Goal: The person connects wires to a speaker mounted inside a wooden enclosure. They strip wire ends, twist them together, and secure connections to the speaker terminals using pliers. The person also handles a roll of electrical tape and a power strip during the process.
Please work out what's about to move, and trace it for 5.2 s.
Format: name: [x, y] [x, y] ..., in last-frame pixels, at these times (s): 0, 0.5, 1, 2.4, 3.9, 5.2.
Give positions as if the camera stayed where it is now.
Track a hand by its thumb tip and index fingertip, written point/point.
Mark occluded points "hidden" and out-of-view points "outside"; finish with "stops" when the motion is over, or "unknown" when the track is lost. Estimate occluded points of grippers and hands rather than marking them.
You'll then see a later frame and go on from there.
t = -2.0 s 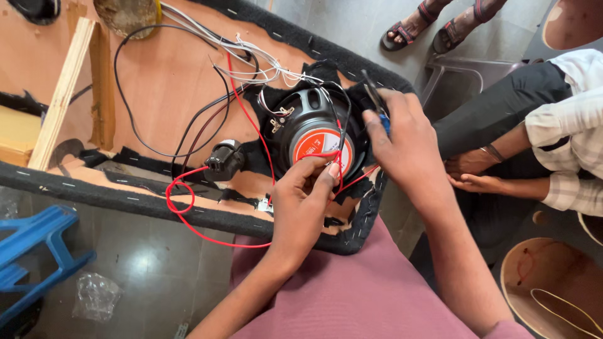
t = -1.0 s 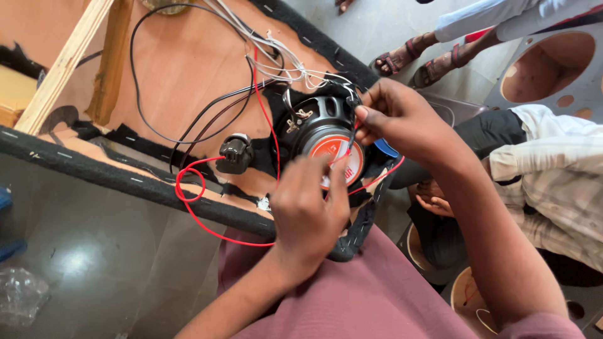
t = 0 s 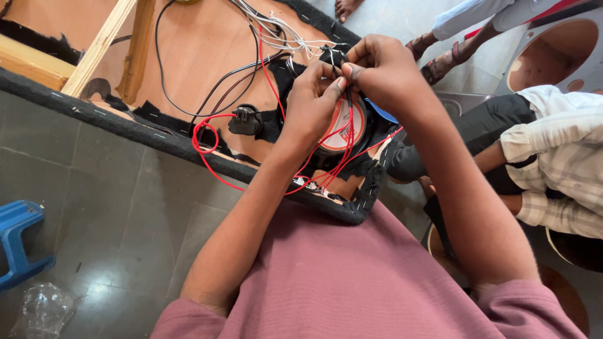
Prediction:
bunch of red wires: [347, 127] [343, 125] [345, 125] [346, 135] [342, 131] [333, 141]
piece of black electrical tape: [349, 94] [348, 92] [347, 87] [345, 109] [345, 104] [334, 114]
left hand: [343, 81]/[342, 81] [343, 80]/[339, 82] [337, 80]/[333, 75] [344, 137]/[330, 135] [339, 130]/[339, 126] [328, 138]/[327, 139]
right hand: [344, 67]/[347, 65] [349, 62]/[356, 59] [340, 63]/[345, 61] [348, 123]/[345, 127] [347, 121]/[349, 106] [343, 128]/[352, 126]

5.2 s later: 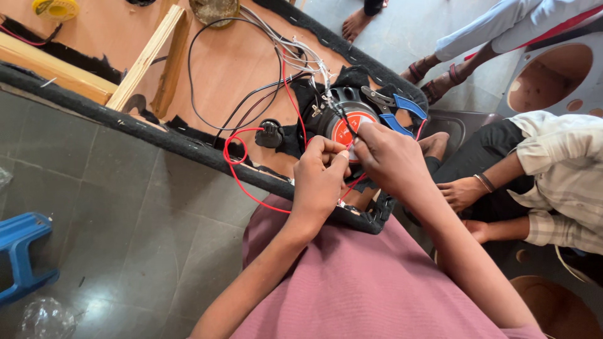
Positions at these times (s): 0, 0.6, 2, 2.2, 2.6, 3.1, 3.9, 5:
bunch of red wires: [350, 155] [371, 141] [372, 133] [372, 135] [333, 142] [340, 149] [341, 150] [330, 138]
piece of black electrical tape: [351, 130] hidden [376, 115] [380, 113] [381, 117] [379, 118] [376, 112] [374, 115]
left hand: [345, 152]/[344, 153] [359, 112]/[356, 115] [375, 132]/[375, 127] [376, 131]/[376, 124] [372, 130]/[372, 116] [378, 133]/[374, 112] [379, 120]/[372, 113] [366, 119]/[369, 123]
right hand: [359, 143]/[367, 142] [380, 139]/[375, 153] [390, 99]/[385, 115] [403, 97]/[396, 87] [390, 116]/[384, 103] [386, 114]/[386, 113] [382, 107]/[399, 89] [386, 108]/[372, 109]

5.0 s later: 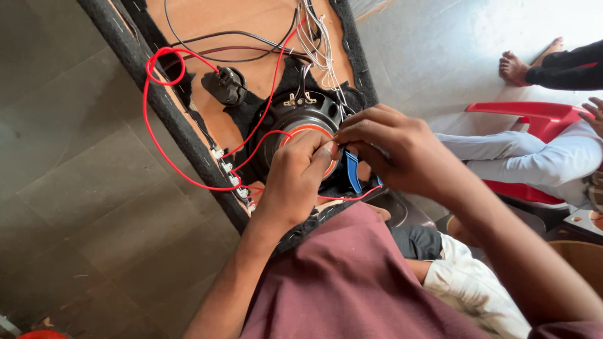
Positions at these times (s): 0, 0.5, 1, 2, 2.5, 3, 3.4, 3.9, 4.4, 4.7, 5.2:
bunch of red wires: [283, 134] [273, 127] [271, 126] [271, 123] [268, 124] [272, 127] [271, 124] [272, 130] [281, 128] [269, 143] [281, 178]
piece of black electrical tape: [339, 145] [330, 137] hidden hidden [328, 132] [332, 135] [332, 134] hidden hidden hidden hidden
left hand: [329, 142]/[330, 149] [322, 134]/[323, 149] [318, 127]/[320, 144] [314, 125]/[318, 144] [316, 123]/[317, 148] [321, 128]/[323, 144] [325, 127]/[323, 142] [323, 136]/[319, 140] [333, 150]/[338, 141] [343, 142]/[335, 141] [342, 125]/[318, 134]
right hand: [355, 146]/[341, 136] [353, 151]/[335, 136] [333, 139]/[333, 125] [336, 145]/[328, 126] [338, 136]/[334, 122] [341, 138]/[340, 124] [345, 145]/[335, 133] [334, 153]/[340, 134] [353, 150]/[352, 130] [361, 133]/[338, 120] [343, 89]/[329, 89]

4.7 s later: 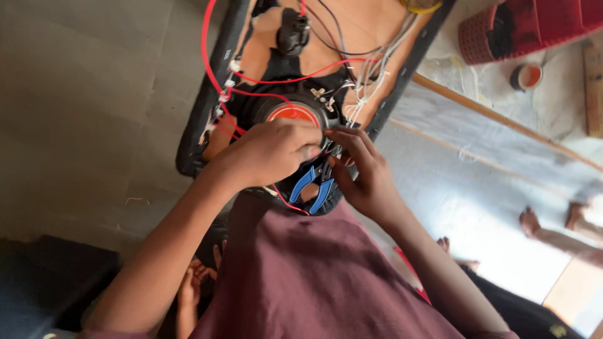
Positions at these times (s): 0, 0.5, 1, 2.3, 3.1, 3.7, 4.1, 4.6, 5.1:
bunch of red wires: [273, 97] [252, 130] [288, 130] [292, 90] [288, 99] [281, 105] [278, 106] [274, 105] [291, 92]
piece of black electrical tape: hidden hidden hidden [327, 90] [331, 102] [329, 105] [319, 103] [309, 107] [329, 93]
left hand: [318, 151]/[313, 146] [331, 136]/[311, 126] [346, 129]/[316, 123] [344, 110]/[305, 112] [347, 117]/[310, 118] [342, 119]/[303, 93] [340, 111]/[298, 92] [327, 97]/[274, 98] [341, 89]/[299, 109]
right hand: [334, 159]/[330, 134] [352, 121]/[344, 113] [350, 110]/[341, 105] [330, 80]/[328, 73] [336, 86]/[338, 82] [330, 85]/[326, 97] [313, 99]/[315, 94] [325, 111]/[287, 82] [328, 87]/[323, 56]

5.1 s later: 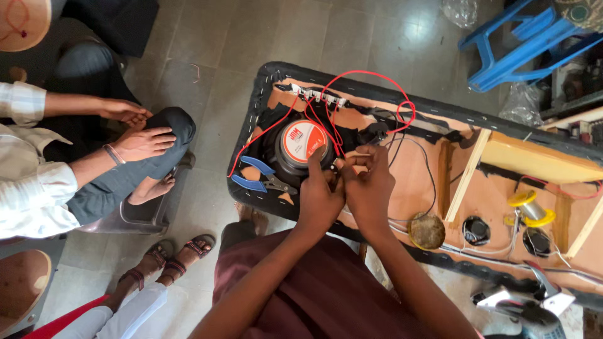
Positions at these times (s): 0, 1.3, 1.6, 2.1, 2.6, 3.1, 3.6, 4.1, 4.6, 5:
bunch of red wires: [332, 137] [326, 126] [333, 129] [333, 129] [335, 130] [324, 124] [291, 132] [302, 123] [302, 110] [296, 113]
piece of black electrical tape: [336, 167] [333, 159] [346, 160] hidden hidden hidden [390, 177] hidden hidden hidden
left hand: [340, 177]/[321, 147] [345, 175]/[333, 136] [345, 173]/[337, 140] [339, 173]/[338, 146] [340, 173]/[342, 148] [325, 163]/[333, 145] [270, 171]/[276, 168] [278, 153]/[276, 151] [296, 151]/[289, 141] [286, 154]/[281, 145]
right hand: [341, 162]/[361, 152] [333, 152]/[354, 143] [354, 147]/[357, 155] [361, 145]/[362, 152] [369, 146]/[369, 156] [399, 144]/[403, 149] [410, 175]/[410, 168] [308, 151]/[316, 147] [327, 147]/[323, 147] [356, 156]/[353, 137]

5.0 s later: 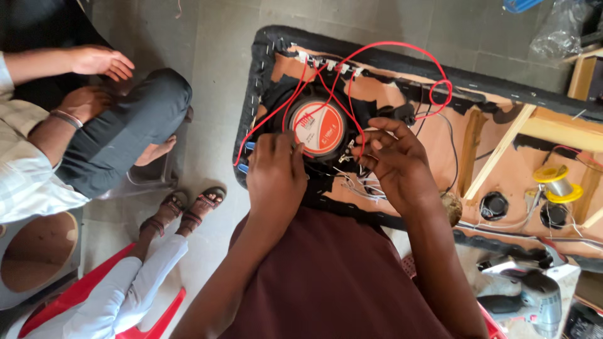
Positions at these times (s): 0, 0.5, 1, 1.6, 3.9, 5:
blue-handled wire stripper pliers: [246, 158] [246, 158] [246, 158] [246, 158] [262, 166] [364, 290]
bunch of red wires: [311, 113] [292, 128] [300, 134] [302, 129] [307, 131] [307, 131]
bundle of white wires: [366, 188] [351, 185] [329, 186] [330, 178] [360, 186] [361, 188]
left hand: [298, 149]/[292, 140] [325, 172]/[328, 171] [315, 178]/[315, 172] [316, 168]/[312, 170] [341, 201]/[335, 200] [347, 198]/[351, 191]
right hand: [377, 148]/[374, 123] [363, 169]/[363, 148] [339, 191]/[334, 177] [342, 168]/[340, 167] [273, 188]/[271, 174] [376, 304]/[363, 276]

